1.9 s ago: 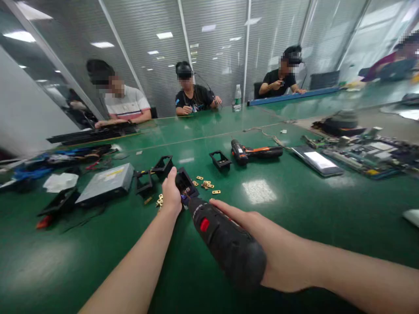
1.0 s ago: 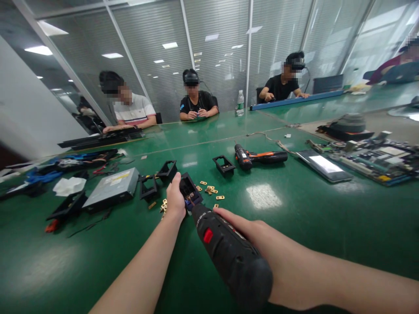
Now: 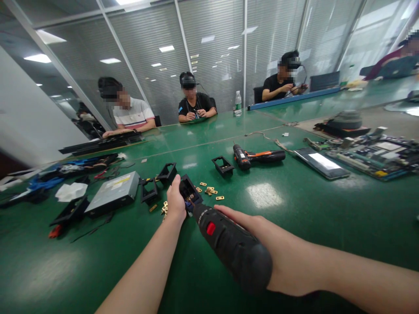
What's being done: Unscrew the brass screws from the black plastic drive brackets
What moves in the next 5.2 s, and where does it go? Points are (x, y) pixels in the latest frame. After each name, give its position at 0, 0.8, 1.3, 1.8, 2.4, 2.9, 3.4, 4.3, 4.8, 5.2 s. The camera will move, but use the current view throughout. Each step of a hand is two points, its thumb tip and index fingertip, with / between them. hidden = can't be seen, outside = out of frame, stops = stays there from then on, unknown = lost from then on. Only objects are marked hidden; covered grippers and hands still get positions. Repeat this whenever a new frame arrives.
black cordless drill with red switch: (230, 242) (234, 235) (241, 221) (240, 220) (237, 229) stops
right hand: (238, 286)/(207, 207) (238, 276)/(210, 202) (243, 261)/(222, 199) (242, 259)/(220, 201) (241, 269)/(215, 199) (238, 271)/(214, 199) (239, 270)/(214, 202) stops

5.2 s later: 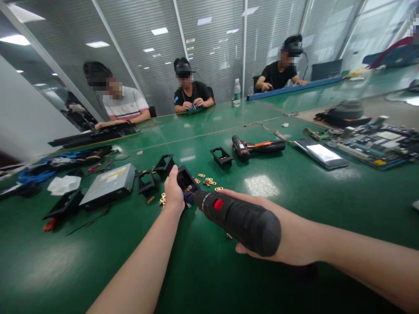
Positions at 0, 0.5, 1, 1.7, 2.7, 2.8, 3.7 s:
black cordless drill with red switch: (236, 218) (235, 218) (243, 206) hidden (232, 227) (231, 229) (230, 233)
right hand: (238, 258)/(212, 194) (239, 263)/(216, 197) (293, 245)/(228, 175) unknown

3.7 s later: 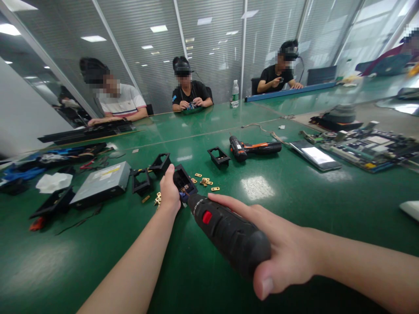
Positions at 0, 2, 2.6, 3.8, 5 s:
right hand: outside/(211, 195) outside/(204, 200) outside/(203, 200) outside/(202, 200) outside/(207, 196)

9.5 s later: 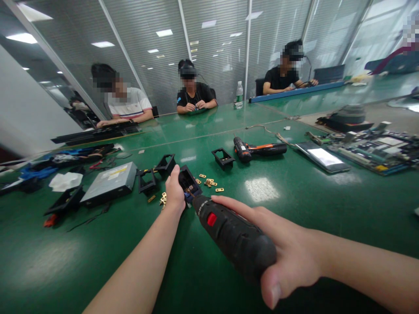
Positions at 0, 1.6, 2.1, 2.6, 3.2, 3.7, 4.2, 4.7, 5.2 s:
right hand: outside/(211, 196) outside/(212, 197) outside/(210, 198) outside/(214, 195) outside/(209, 200) outside/(209, 199) outside/(214, 194) outside/(214, 196) (267, 312)/(214, 196)

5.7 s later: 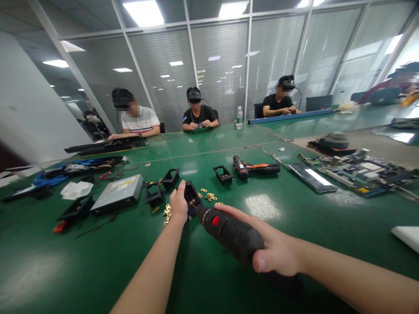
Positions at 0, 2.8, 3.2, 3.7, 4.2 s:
black cordless drill with red switch: (230, 234) (255, 206) stops
right hand: (254, 274)/(218, 208) (265, 188)/(243, 201) (266, 187)/(240, 200) stops

